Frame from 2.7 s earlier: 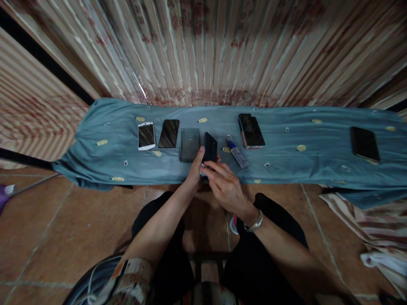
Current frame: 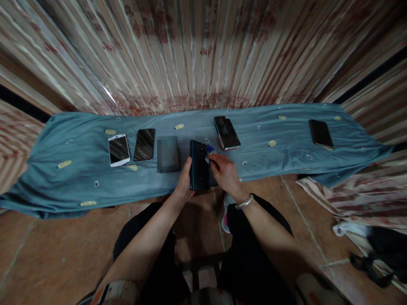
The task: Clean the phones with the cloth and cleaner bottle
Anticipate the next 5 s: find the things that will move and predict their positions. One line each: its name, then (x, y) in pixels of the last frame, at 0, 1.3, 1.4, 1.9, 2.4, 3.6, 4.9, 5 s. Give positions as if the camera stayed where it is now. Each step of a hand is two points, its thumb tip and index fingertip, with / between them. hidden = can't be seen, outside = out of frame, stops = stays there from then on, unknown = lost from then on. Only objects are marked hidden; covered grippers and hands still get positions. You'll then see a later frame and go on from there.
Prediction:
dark blue smartphone: (200, 166) (199, 169) (199, 169) (196, 168) (190, 162) (200, 169) (197, 167) (196, 166)
small grey cleaning cloth: (207, 158) (205, 161) (204, 162) (202, 171) (194, 184) (206, 161) (196, 171) (195, 173)
left hand: (191, 157)/(203, 158) (192, 160)/(204, 161) (192, 160)/(204, 161) (189, 158)/(200, 160) (180, 153)/(196, 155) (196, 159)/(204, 164) (192, 159)/(199, 163) (191, 159)/(199, 162)
right hand: (212, 162)/(205, 158) (211, 164)/(202, 160) (210, 165)/(201, 161) (206, 172)/(197, 169) (199, 185)/(189, 183) (210, 163)/(203, 160) (202, 172)/(193, 169) (200, 175)/(191, 172)

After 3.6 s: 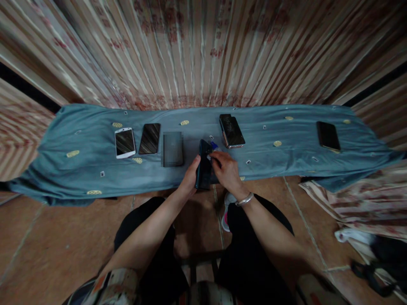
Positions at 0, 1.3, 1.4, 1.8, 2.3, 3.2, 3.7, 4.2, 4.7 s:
dark blue smartphone: (203, 165) (200, 163) (200, 162) (198, 159) (199, 159) (209, 170) stops
small grey cleaning cloth: (209, 157) (200, 167) (199, 169) (194, 177) (199, 174) (212, 152) (217, 149) (213, 151) (211, 152)
left hand: (200, 154)/(208, 160) (196, 154)/(202, 159) (195, 154)/(203, 158) (190, 151)/(204, 153) (193, 150)/(206, 154) (208, 158)/(211, 157) stops
right hand: (214, 160)/(206, 156) (205, 168)/(196, 164) (204, 170)/(195, 167) (200, 179)/(190, 177) (204, 175)/(195, 174) (216, 154)/(210, 152) (221, 151)/(215, 148) (217, 154)/(211, 151) (216, 155)/(209, 150)

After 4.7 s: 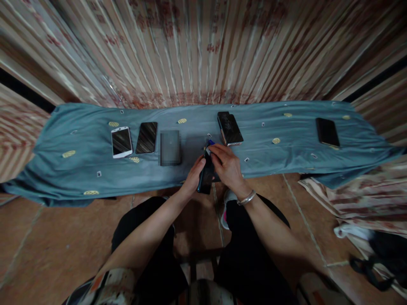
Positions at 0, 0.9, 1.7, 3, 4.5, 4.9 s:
dark blue smartphone: (206, 171) (206, 166) (203, 163) (204, 164) (211, 169) (211, 166)
small grey cleaning cloth: (208, 151) (215, 146) (209, 152) (210, 149) (215, 145) (219, 144)
left hand: (206, 158)/(208, 155) (203, 153)/(207, 152) (197, 151)/(206, 156) (201, 151)/(203, 150) (214, 160)/(208, 152) (212, 155)/(208, 149)
right hand: (213, 153)/(206, 148) (219, 149)/(212, 145) (213, 156)/(205, 151) (215, 152)/(206, 148) (221, 149)/(211, 140) (222, 147)/(214, 142)

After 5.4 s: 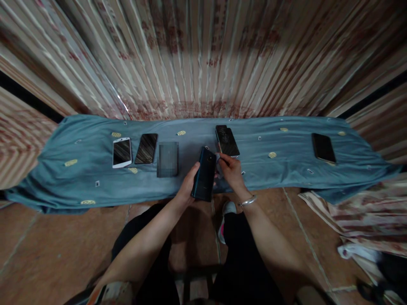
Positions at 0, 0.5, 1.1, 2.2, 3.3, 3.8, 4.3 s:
dark blue smartphone: (204, 175) (208, 176) (207, 166) (208, 161) (188, 163) (194, 168) (200, 173)
small grey cleaning cloth: (219, 161) (216, 156) (214, 160) (208, 175) (211, 177) (201, 180) (196, 177)
left hand: (199, 163)/(210, 165) (206, 163)/(214, 166) (204, 155)/(211, 159) (204, 153)/(212, 155) (178, 151)/(192, 152) unknown
right hand: (219, 160)/(213, 155) (220, 158)/(213, 153) (218, 162)/(210, 158) (212, 177)/(203, 174) (214, 181)/(207, 182) (204, 180)/(196, 181) (201, 181)/(190, 176)

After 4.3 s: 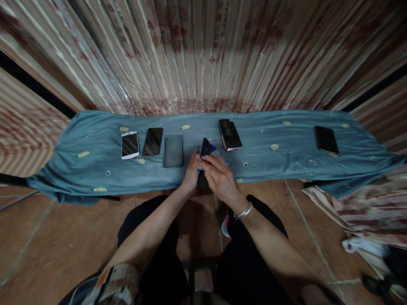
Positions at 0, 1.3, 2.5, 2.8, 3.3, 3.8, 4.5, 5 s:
dark blue smartphone: (203, 163) (197, 167) (179, 163) (174, 160) (173, 158) (173, 159) (181, 160) (195, 171)
small grey cleaning cloth: (200, 164) (209, 149) (195, 173) (190, 179) (190, 179) (183, 181) (186, 181) (192, 159)
left hand: (197, 156)/(203, 152) (191, 154)/(201, 156) (172, 148)/(182, 150) (163, 146)/(175, 149) (160, 143)/(169, 146) (173, 147)/(166, 143) (176, 150)/(173, 143) (193, 160)/(189, 151)
right hand: (205, 168)/(194, 163) (206, 144)/(206, 148) (187, 166)/(184, 166) (184, 172)/(179, 172) (189, 176)/(183, 170) (182, 177)/(179, 174) (184, 175)/(185, 175) (192, 159)/(193, 156)

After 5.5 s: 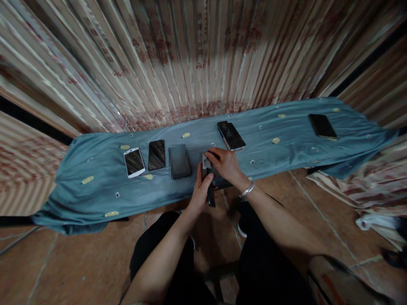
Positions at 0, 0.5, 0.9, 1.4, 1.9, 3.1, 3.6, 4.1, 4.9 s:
dark blue smartphone: (209, 180) (202, 180) (202, 181) (196, 178) (201, 178) (201, 178) (201, 176) (198, 174) (210, 179)
small grey cleaning cloth: (207, 161) (204, 158) (201, 158) (202, 163) (203, 165) (210, 162) (204, 161) (201, 170) (207, 158)
left hand: (213, 172)/(202, 161) (193, 164)/(203, 162) (195, 167)/(206, 168) (189, 164)/(200, 167) (194, 166)/(202, 164) (196, 164)/(201, 161) (194, 163)/(195, 158) (193, 162)/(195, 157) (206, 167)/(204, 159)
right hand: (206, 154)/(204, 154) (206, 158)/(201, 153) (204, 159)/(197, 155) (206, 165)/(199, 163) (207, 170)/(197, 167) (212, 161)/(205, 164) (210, 167)/(201, 164) (206, 174)/(196, 172) (214, 163)/(202, 158)

